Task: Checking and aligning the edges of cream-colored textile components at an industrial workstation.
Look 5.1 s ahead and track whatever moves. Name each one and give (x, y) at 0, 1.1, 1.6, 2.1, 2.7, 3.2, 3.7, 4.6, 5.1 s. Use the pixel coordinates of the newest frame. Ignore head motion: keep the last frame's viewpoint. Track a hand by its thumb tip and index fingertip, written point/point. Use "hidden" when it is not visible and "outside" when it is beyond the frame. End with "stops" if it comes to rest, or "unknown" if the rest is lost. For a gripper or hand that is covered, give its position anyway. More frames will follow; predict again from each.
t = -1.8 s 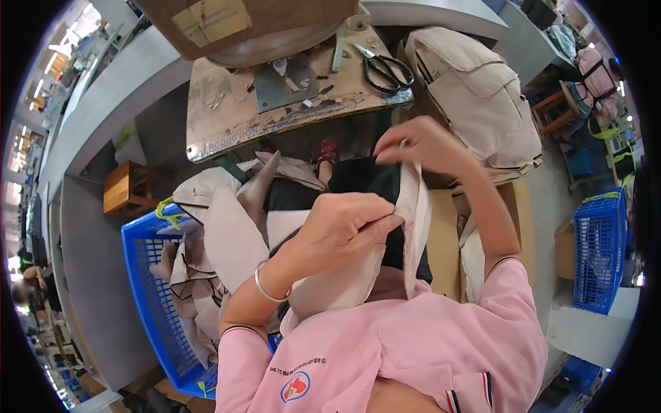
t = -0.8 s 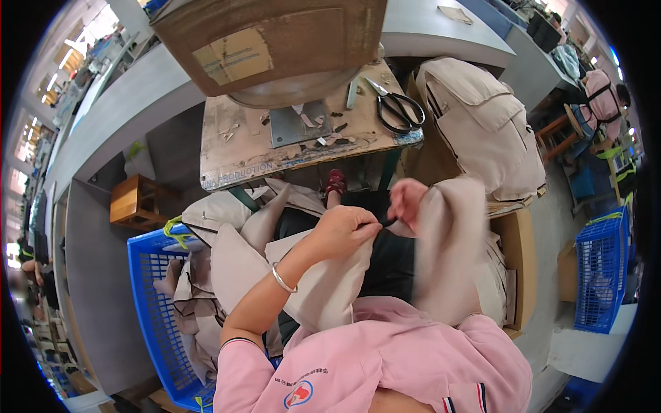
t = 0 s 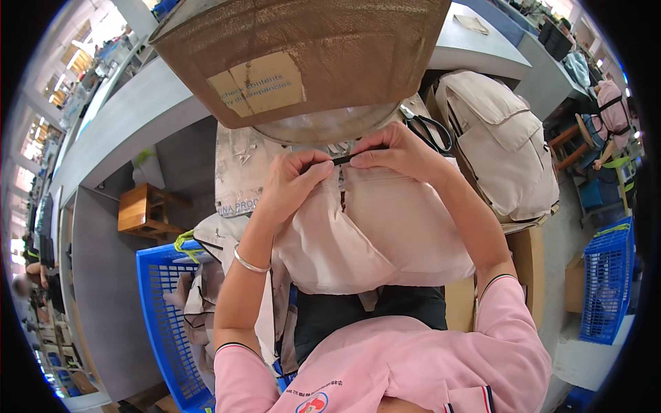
cream fabric panel with black trim: (413, 227) (459, 222) (482, 301) hidden hidden hidden hidden hidden hidden
cream zippered fabric panel: (325, 243) (345, 231) (380, 261) (450, 216) (405, 192) (394, 174) (408, 183) (504, 326) hidden
cream zippered fabric panel: (270, 305) (270, 305) (278, 323) (281, 275) (307, 228) (309, 209) (309, 203) (433, 232) (406, 254)
cream zippered fabric panel: hidden hidden hidden hidden hidden hidden hidden (310, 346) (310, 318)
left hand: (329, 167)/(332, 170) (319, 169)/(322, 171) (414, 196)/(408, 191) (348, 263)/(346, 225) (323, 163)/(331, 168) (313, 146)/(318, 140) (290, 146)/(294, 142) (436, 219)/(437, 215) (412, 318)/(412, 313)
right hand: (358, 166)/(354, 161) (446, 175)/(446, 168) (390, 277)/(375, 267) (372, 218)/(376, 214) (375, 142)/(376, 137) (367, 129)/(366, 122) (403, 137)/(408, 133) (377, 275)/(368, 268) (452, 291)/(445, 281)

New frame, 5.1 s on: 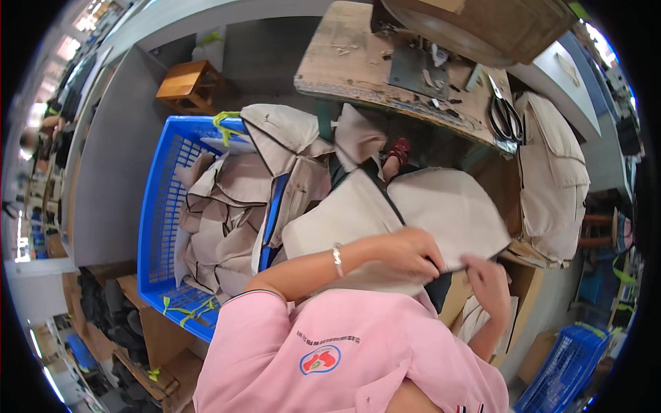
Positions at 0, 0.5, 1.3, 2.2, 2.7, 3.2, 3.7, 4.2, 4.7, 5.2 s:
cream zippered fabric panel: (449, 212) (470, 307) (456, 257) (472, 140) (481, 128) (532, 242) hidden hidden hidden hidden
cream zippered fabric panel: (341, 225) (356, 225) (397, 220) (397, 141) (402, 147) (444, 184) (484, 261) (477, 243) (475, 179) (478, 149)
cream fabric panel with black trim: hidden hidden hidden hidden hidden hidden (422, 186) (428, 238) (410, 144) (406, 134)
left hand: (433, 273)/(432, 270) (440, 290)/(451, 292) (453, 207)/(452, 203) (422, 79)/(425, 76) (402, 58)/(402, 55) (467, 153)/(466, 144) (483, 223)/(484, 215) (455, 220)/(455, 217) (430, 99)/(427, 96) (425, 76)/(430, 74)
right hand: (474, 268)/(472, 256) (463, 291)/(457, 277) (460, 219)/(460, 204) (449, 84)/(446, 73) (474, 76)/(473, 71) (560, 232)/(562, 228) (501, 271)/(503, 260) (505, 224)/(520, 186) (454, 111)/(457, 104) (447, 86)/(444, 72)

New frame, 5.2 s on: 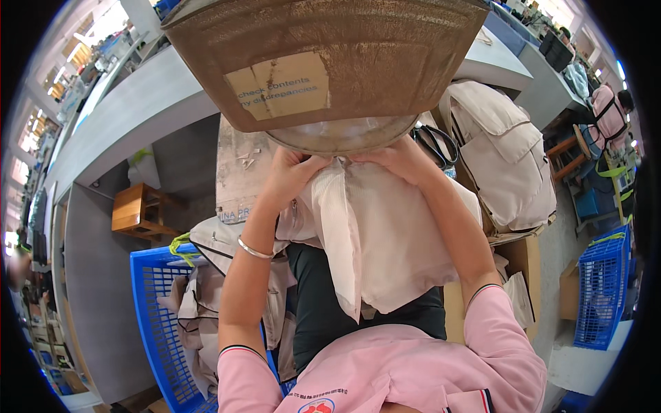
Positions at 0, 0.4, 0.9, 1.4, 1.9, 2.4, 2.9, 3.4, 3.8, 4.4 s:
cream zippered fabric panel: (403, 237) (400, 229) (508, 261) (498, 332) hidden hidden hidden hidden hidden hidden
cream fabric panel with black trim: (333, 232) (331, 232) (394, 277) (403, 281) (440, 273) (421, 207) (412, 200) (445, 194) (505, 298) hidden
cream zippered fabric panel: hidden hidden hidden (351, 258) (389, 291) (322, 240) (316, 232) (309, 238) (324, 277) (361, 313)
left hand: (329, 158)/(334, 151) (316, 148)/(320, 143) (393, 220)/(393, 211) (491, 280)/(488, 272) (396, 256)/(390, 250) (337, 179)/(335, 175) (326, 159)/(326, 156) (307, 188)/(310, 183) (424, 296)/(420, 294) (453, 336)/(452, 333)
right hand: (355, 158)/(346, 142) (362, 151)/(357, 131) (518, 219)/(519, 213) (414, 269)/(407, 246) (452, 226)/(457, 221) (404, 156)/(410, 151) (387, 138)/(395, 138) (468, 160)/(477, 162) (525, 224)/(530, 213) (358, 284)/(354, 289)

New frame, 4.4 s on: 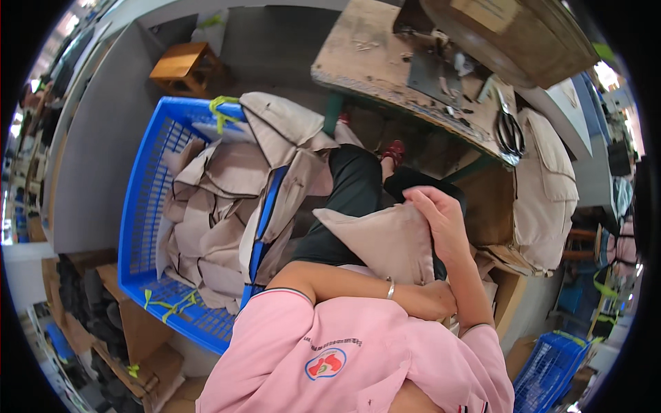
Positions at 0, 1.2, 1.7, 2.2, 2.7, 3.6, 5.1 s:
cream zippered fabric panel: (384, 240) (473, 293) (473, 293) (473, 293) (473, 293) (473, 293) hidden
cream fabric panel with black trim: hidden hidden hidden (350, 144) (398, 172) (477, 266) (500, 143)
cream zippered fabric panel: hidden hidden (297, 158) (297, 158) (313, 174) (399, 169) (413, 113)
cream zippered fabric panel: (279, 124) (281, 126) (201, 142) (183, 237) (196, 241) (215, 178) (215, 178)
cream fabric panel with black trim: (305, 186) (311, 177) (223, 198) (210, 183) (212, 186) hidden hidden
left hand: (444, 311)/(444, 308) (310, 158)/(295, 152) (157, 201)/(156, 195) (140, 266)/(137, 263) (160, 250)/(156, 246) (432, 224)/(451, 187) (430, 75)/(433, 70)
right hand: (416, 196)/(408, 201) (451, 239)/(458, 221) (401, 194)/(400, 184) (347, 158)/(343, 152) (401, 236)/(414, 233) (441, 214)/(449, 208) (473, 87)/(470, 78)

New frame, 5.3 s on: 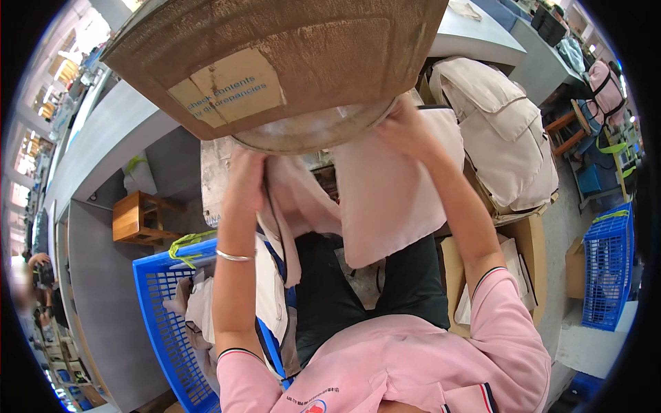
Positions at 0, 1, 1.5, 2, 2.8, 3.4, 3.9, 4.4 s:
cream fabric panel with black trim: (393, 196) (472, 291) stops
cream zippered fabric panel: (299, 201) (429, 240) (410, 236) (295, 377) (401, 211) (389, 185) (424, 189) (498, 308)
cream fabric panel with black trim: (268, 294) (293, 293) (289, 259) (271, 287) (293, 246) (293, 227) (289, 222) (332, 265)
left hand: (274, 138)/(276, 130) (423, 194)/(425, 190) (353, 268)/(356, 266) (319, 295)/(317, 284) (314, 186)/(307, 178) (306, 153)/(307, 143) (287, 177)/(285, 170) (428, 305)/(427, 301)
right hand: (356, 121)/(349, 111) (421, 270)/(412, 262) (382, 266)/(384, 259) (371, 289)/(373, 283) (386, 162)/(395, 142) (369, 135)/(373, 123) (446, 148)/(450, 137) (498, 221)/(494, 215)

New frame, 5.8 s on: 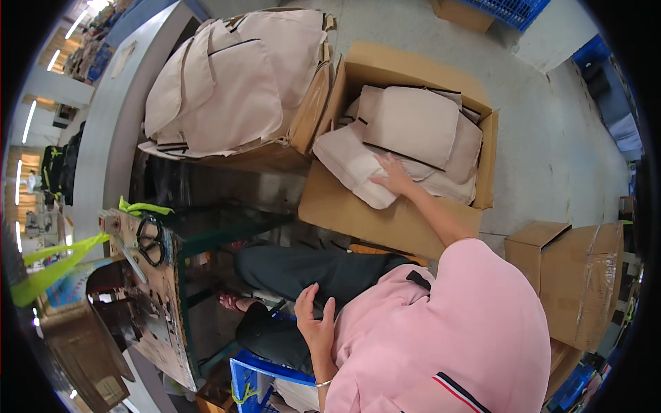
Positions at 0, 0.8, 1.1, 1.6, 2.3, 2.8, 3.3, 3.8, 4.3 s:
cream fabric panel with black trim: (351, 165) (337, 105) (337, 105) (337, 105) (337, 105) hidden hidden hidden hidden
cream fabric panel with black trim: (413, 124) (399, 126) (373, 133) (370, 115) (373, 127) (365, 125) (365, 125) hidden hidden
left hand: (329, 302)/(317, 289) (260, 245)/(256, 246) (265, 239)/(261, 240) (258, 250)/(254, 250) (255, 253)/(252, 253) (268, 245)/(260, 241) (300, 382)/(297, 382) (352, 385)/(351, 389) (330, 380)/(327, 381)
right hand: (369, 182)/(375, 157) (419, 149)/(448, 142) (385, 143)/(404, 136) (382, 154)/(390, 127) (365, 171)/(362, 150) (384, 164)/(383, 159) (378, 169)/(375, 153) (282, 233)/(257, 231) (289, 272)/(264, 279)

